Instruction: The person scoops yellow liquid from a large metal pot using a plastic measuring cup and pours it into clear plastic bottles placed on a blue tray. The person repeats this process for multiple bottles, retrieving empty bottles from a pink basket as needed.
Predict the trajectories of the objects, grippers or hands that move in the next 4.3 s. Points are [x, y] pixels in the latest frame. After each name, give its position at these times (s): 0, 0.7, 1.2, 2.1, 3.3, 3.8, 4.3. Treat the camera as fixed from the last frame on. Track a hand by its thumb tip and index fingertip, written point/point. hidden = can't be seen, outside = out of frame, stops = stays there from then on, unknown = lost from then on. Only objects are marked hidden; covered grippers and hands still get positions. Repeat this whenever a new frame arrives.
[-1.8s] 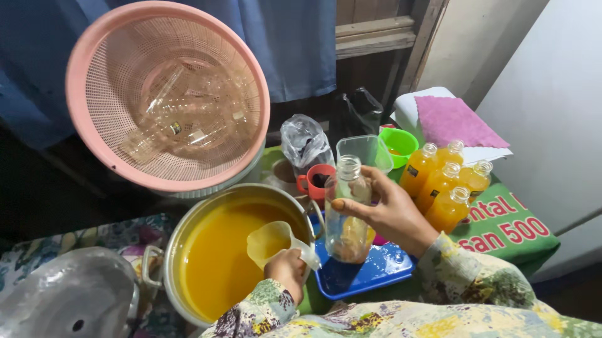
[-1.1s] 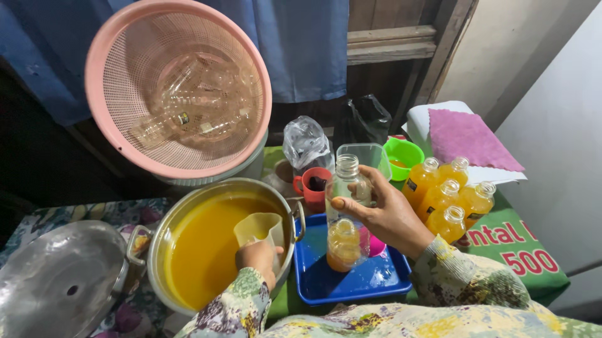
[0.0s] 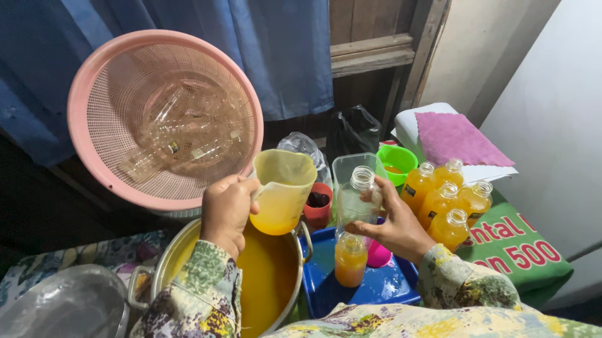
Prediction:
translucent plastic measuring cup: [280, 191] [297, 167] [298, 170] [300, 166] [305, 167] stops
left hand: [255, 182]/[257, 192] [287, 130]/[284, 140] [300, 130]/[293, 141] [306, 125]/[296, 133] [317, 128]/[304, 134] stops
right hand: [354, 225]/[368, 178] [349, 230]/[366, 180] [348, 231]/[366, 181] [348, 232]/[367, 182] [347, 239]/[365, 187] [349, 244]/[365, 192] [349, 244]/[362, 197]

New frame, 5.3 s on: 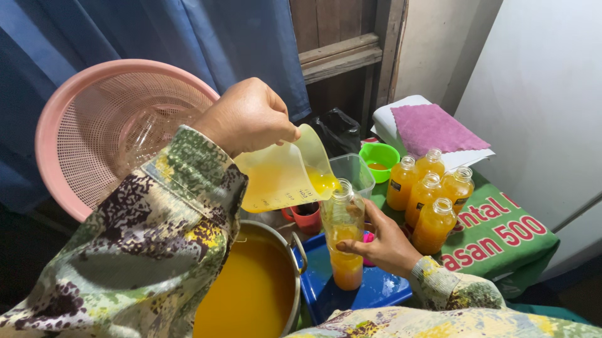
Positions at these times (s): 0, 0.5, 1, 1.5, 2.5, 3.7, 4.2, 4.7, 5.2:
translucent plastic measuring cup: [284, 173] [286, 172] [287, 172] [286, 171] [288, 169] [292, 168] [293, 169] stops
left hand: [292, 132]/[280, 140] [295, 131]/[284, 136] [296, 130]/[286, 134] [295, 131]/[285, 135] [297, 132]/[288, 135] [299, 132]/[296, 132] [302, 132]/[300, 130] stops

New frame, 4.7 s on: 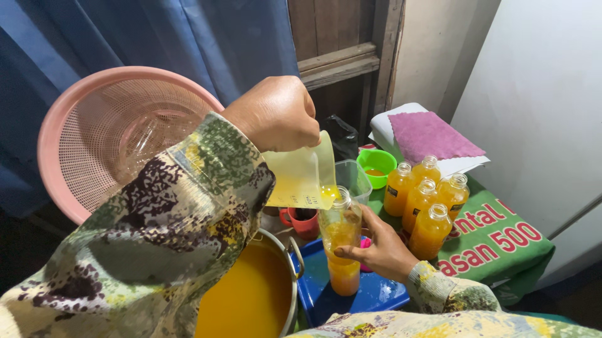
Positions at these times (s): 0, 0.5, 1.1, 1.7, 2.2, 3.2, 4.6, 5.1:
translucent plastic measuring cup: [298, 173] [299, 173] [306, 173] [309, 173] [313, 172] [281, 167] [219, 303] [237, 293]
clear plastic bottle: [340, 225] [340, 225] [340, 225] [340, 225] [339, 225] [345, 215] [355, 212] [355, 212]
left hand: [307, 137]/[304, 136] [304, 135]/[303, 136] [307, 132]/[309, 136] [310, 133]/[315, 135] [315, 133]/[317, 135] [280, 127]/[271, 133] [244, 294]/[240, 294] [223, 274]/[219, 291]
right hand: [337, 251]/[343, 203] [336, 251]/[343, 204] [337, 251]/[343, 205] [338, 251]/[344, 204] [337, 251]/[343, 205] [339, 237]/[353, 196] [345, 235]/[360, 194] [344, 235]/[359, 193]

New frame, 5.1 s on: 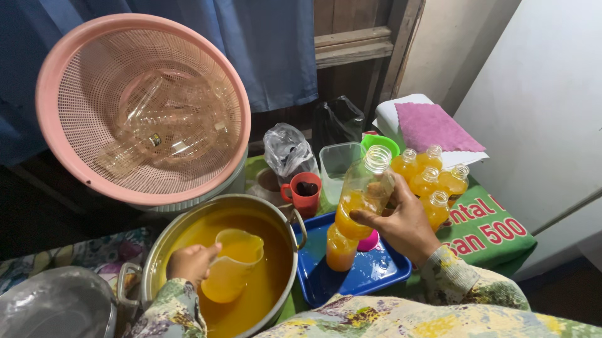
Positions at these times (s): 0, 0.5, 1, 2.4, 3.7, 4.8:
translucent plastic measuring cup: [231, 265] [240, 212] [290, 157] [303, 151] stops
clear plastic bottle: [365, 192] [359, 198] [357, 201] [357, 206] stops
left hand: [219, 245]/[214, 261] [215, 184]/[208, 203] [273, 100]/[267, 120] [319, 102]/[296, 114] [324, 103]/[299, 113] [326, 103]/[298, 114]
right hand: [353, 214]/[371, 174] [351, 219]/[369, 176] [347, 224]/[362, 178] stops

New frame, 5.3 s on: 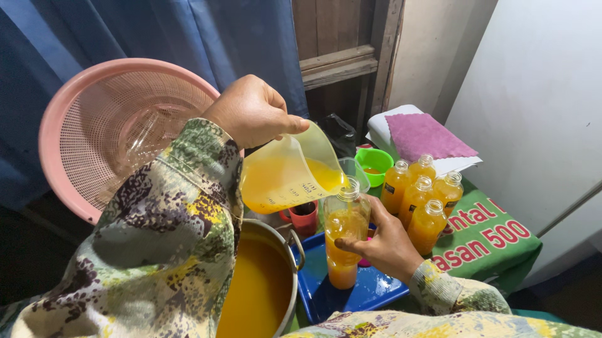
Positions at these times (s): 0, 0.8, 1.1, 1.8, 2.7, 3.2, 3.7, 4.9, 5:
left hand: [304, 125]/[280, 136] [306, 125]/[280, 136] [306, 126]/[280, 136] [308, 127]/[283, 136] [311, 127]/[286, 135] [312, 129]/[286, 136] [313, 130]/[286, 136] stops

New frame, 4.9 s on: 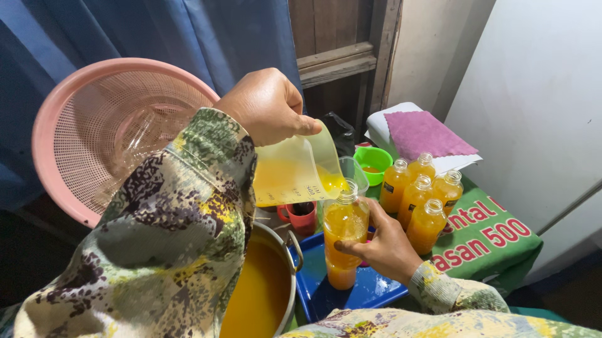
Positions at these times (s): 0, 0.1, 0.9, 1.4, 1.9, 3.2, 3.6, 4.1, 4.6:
translucent plastic measuring cup: [293, 167] [295, 167] [296, 166] [296, 166] [299, 166] [304, 166] [306, 167] [309, 167] [313, 167]
left hand: [316, 129]/[291, 133] [316, 129]/[291, 133] [320, 130]/[292, 133] [319, 130]/[292, 132] [322, 132]/[296, 131] [327, 136]/[301, 132] [330, 136]/[304, 134] [337, 139]/[305, 137] [339, 138]/[314, 134]

